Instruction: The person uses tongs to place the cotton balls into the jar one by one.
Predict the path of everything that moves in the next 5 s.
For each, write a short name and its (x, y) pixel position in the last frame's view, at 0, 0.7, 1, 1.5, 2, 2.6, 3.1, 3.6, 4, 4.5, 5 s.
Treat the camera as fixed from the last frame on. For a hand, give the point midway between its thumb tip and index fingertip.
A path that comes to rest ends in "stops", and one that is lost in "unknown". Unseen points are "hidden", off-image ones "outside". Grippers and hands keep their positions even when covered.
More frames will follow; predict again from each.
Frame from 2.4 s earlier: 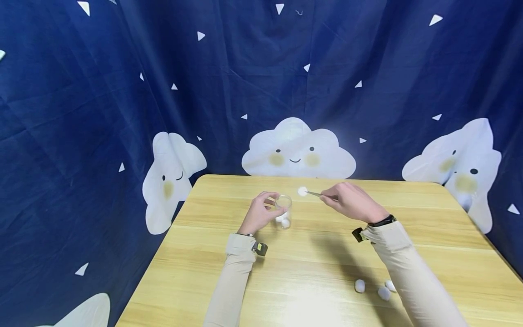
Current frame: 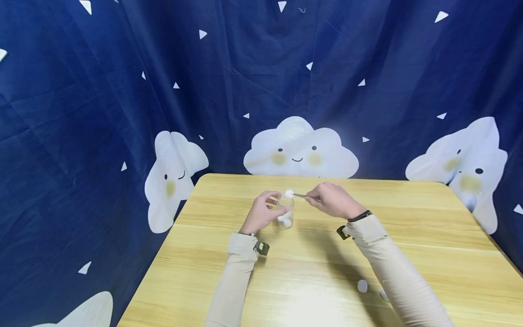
white cotton ball: (288, 193) (288, 197) (287, 199) (287, 200) (286, 200) (285, 200) (285, 200) (287, 202) (289, 214) stops

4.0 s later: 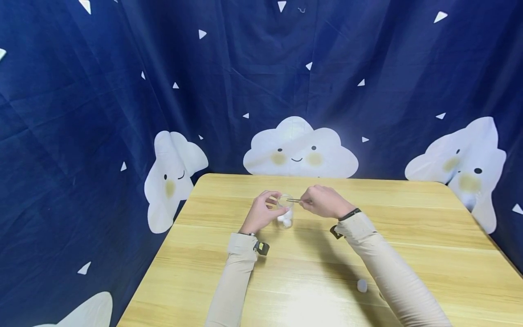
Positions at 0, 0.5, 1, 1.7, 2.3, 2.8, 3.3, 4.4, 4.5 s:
metal tweezers: (300, 201) (300, 198) (303, 198) (310, 199) (321, 206) (330, 212) (337, 218) (360, 238) (362, 242)
right hand: (304, 208) (304, 206) (307, 206) (316, 206) (326, 213) (335, 220) (344, 228) (365, 249) (368, 253)

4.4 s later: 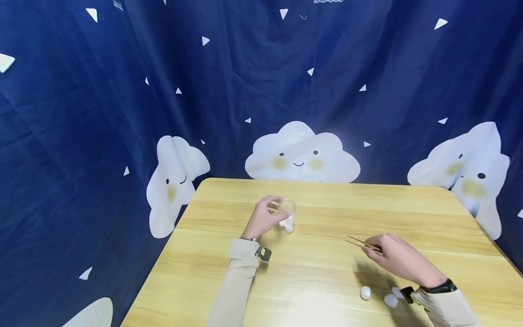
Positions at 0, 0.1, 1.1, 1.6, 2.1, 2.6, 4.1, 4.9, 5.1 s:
metal tweezers: (363, 243) (365, 247) (394, 273) (409, 288) (417, 299) (415, 299) (410, 286) (403, 277) (401, 276)
white cotton ball: (398, 292) (398, 292) (398, 292) (398, 292) (398, 292) (397, 292) (391, 280) (385, 272) (384, 270)
right hand: (369, 255) (371, 258) (398, 286) (411, 300) (417, 311) (419, 314) (418, 302) (412, 292) (410, 290)

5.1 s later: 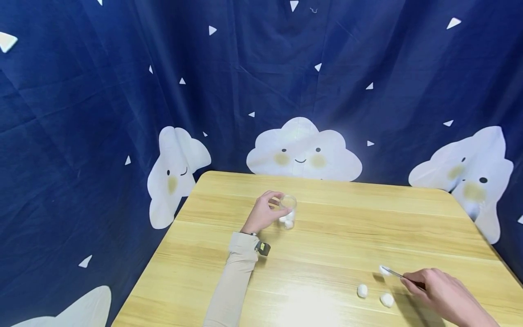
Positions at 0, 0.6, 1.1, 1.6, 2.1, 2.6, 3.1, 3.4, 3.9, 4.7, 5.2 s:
metal tweezers: (400, 276) (396, 269) (392, 261) (387, 253) (381, 246) (375, 240) (368, 234) (364, 231) (355, 223) (339, 211) (329, 204)
white cotton ball: (385, 270) (380, 263) (376, 256) (371, 248) (365, 242) (358, 235) (352, 229) (348, 227) (339, 219) (325, 208) (315, 202)
right hand: (409, 291) (405, 282) (400, 274) (394, 266) (387, 258) (376, 250) (370, 244) (366, 241) (358, 233) (341, 220) (332, 213)

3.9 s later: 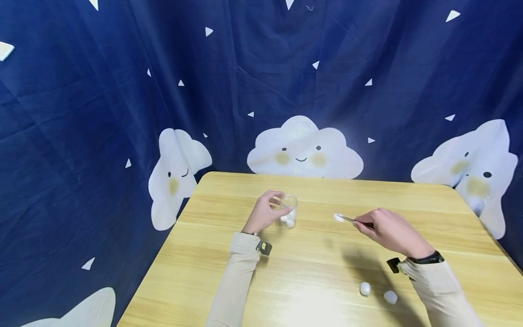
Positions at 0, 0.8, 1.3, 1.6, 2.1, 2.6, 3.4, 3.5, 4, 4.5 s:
metal tweezers: (355, 221) (339, 210) (329, 203) (321, 200) (308, 199) (303, 200) stops
white cotton ball: (339, 217) (325, 207) (315, 201) (308, 198) (296, 197) (290, 199) (290, 199) (290, 199) (292, 214) hidden
right hand: (359, 231) (341, 218) (332, 212) (326, 208) (314, 206) (307, 207) stops

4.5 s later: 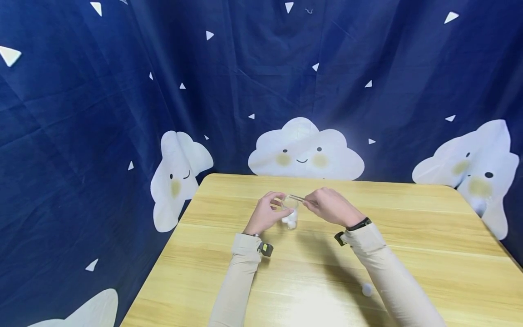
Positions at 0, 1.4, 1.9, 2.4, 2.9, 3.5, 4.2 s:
metal tweezers: (304, 200) (333, 212) (349, 221) (365, 235) (380, 252) (388, 274) (390, 294)
right hand: (307, 209) (338, 219) (353, 228) (368, 241) (383, 259) (390, 280) (391, 303)

